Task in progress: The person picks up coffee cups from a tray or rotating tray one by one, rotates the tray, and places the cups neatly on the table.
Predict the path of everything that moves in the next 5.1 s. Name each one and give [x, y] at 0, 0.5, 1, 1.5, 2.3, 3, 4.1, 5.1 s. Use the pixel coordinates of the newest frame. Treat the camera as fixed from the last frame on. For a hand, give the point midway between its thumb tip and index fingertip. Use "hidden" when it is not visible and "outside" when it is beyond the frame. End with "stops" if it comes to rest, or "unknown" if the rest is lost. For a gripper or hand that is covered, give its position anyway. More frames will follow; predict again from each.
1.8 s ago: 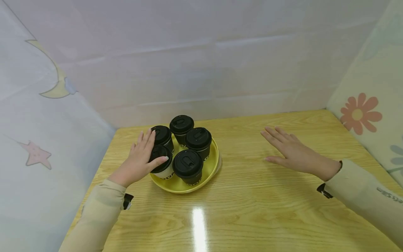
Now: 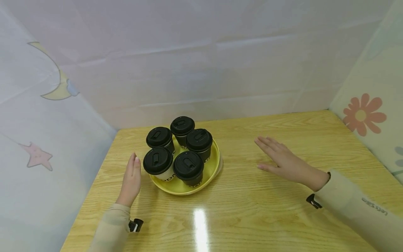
left hand: [138, 156] [141, 159] [146, 159] [148, 160] [156, 160] [157, 162] stops
right hand: [261, 153] [261, 155] [260, 157] [255, 160] [243, 164] [236, 166] [228, 167] [219, 169]

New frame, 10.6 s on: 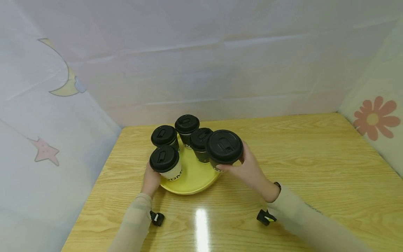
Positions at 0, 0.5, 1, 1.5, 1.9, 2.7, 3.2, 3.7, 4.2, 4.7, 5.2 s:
black coffee cup with lid: [224, 150] [237, 145] [243, 142] [245, 141] [245, 141] [244, 141] [244, 139] [242, 137] [241, 132] stops
right hand: [227, 152] [240, 147] [246, 143] [249, 142] [248, 141] [248, 140] [247, 139] [244, 136] [245, 130] [245, 127] [245, 126]

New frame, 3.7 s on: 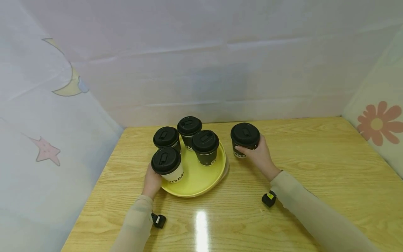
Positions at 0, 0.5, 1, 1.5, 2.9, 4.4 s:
black coffee cup with lid: [245, 139] [244, 134] stops
right hand: [246, 138] [248, 132] [247, 130] [247, 128] [260, 139] [240, 148]

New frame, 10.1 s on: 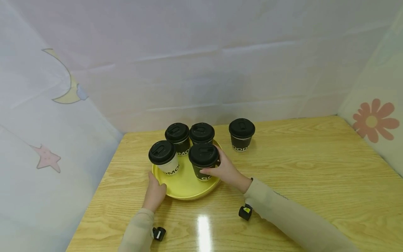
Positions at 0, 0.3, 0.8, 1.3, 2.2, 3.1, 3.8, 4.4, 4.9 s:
black coffee cup with lid: [204, 160] [207, 156] [217, 152] [230, 150] [248, 147] [260, 143] [266, 142] [271, 142] [273, 142]
right hand: [208, 158] [211, 156] [221, 153] [233, 149] [250, 145] [260, 143] [268, 141] [272, 140] [276, 140]

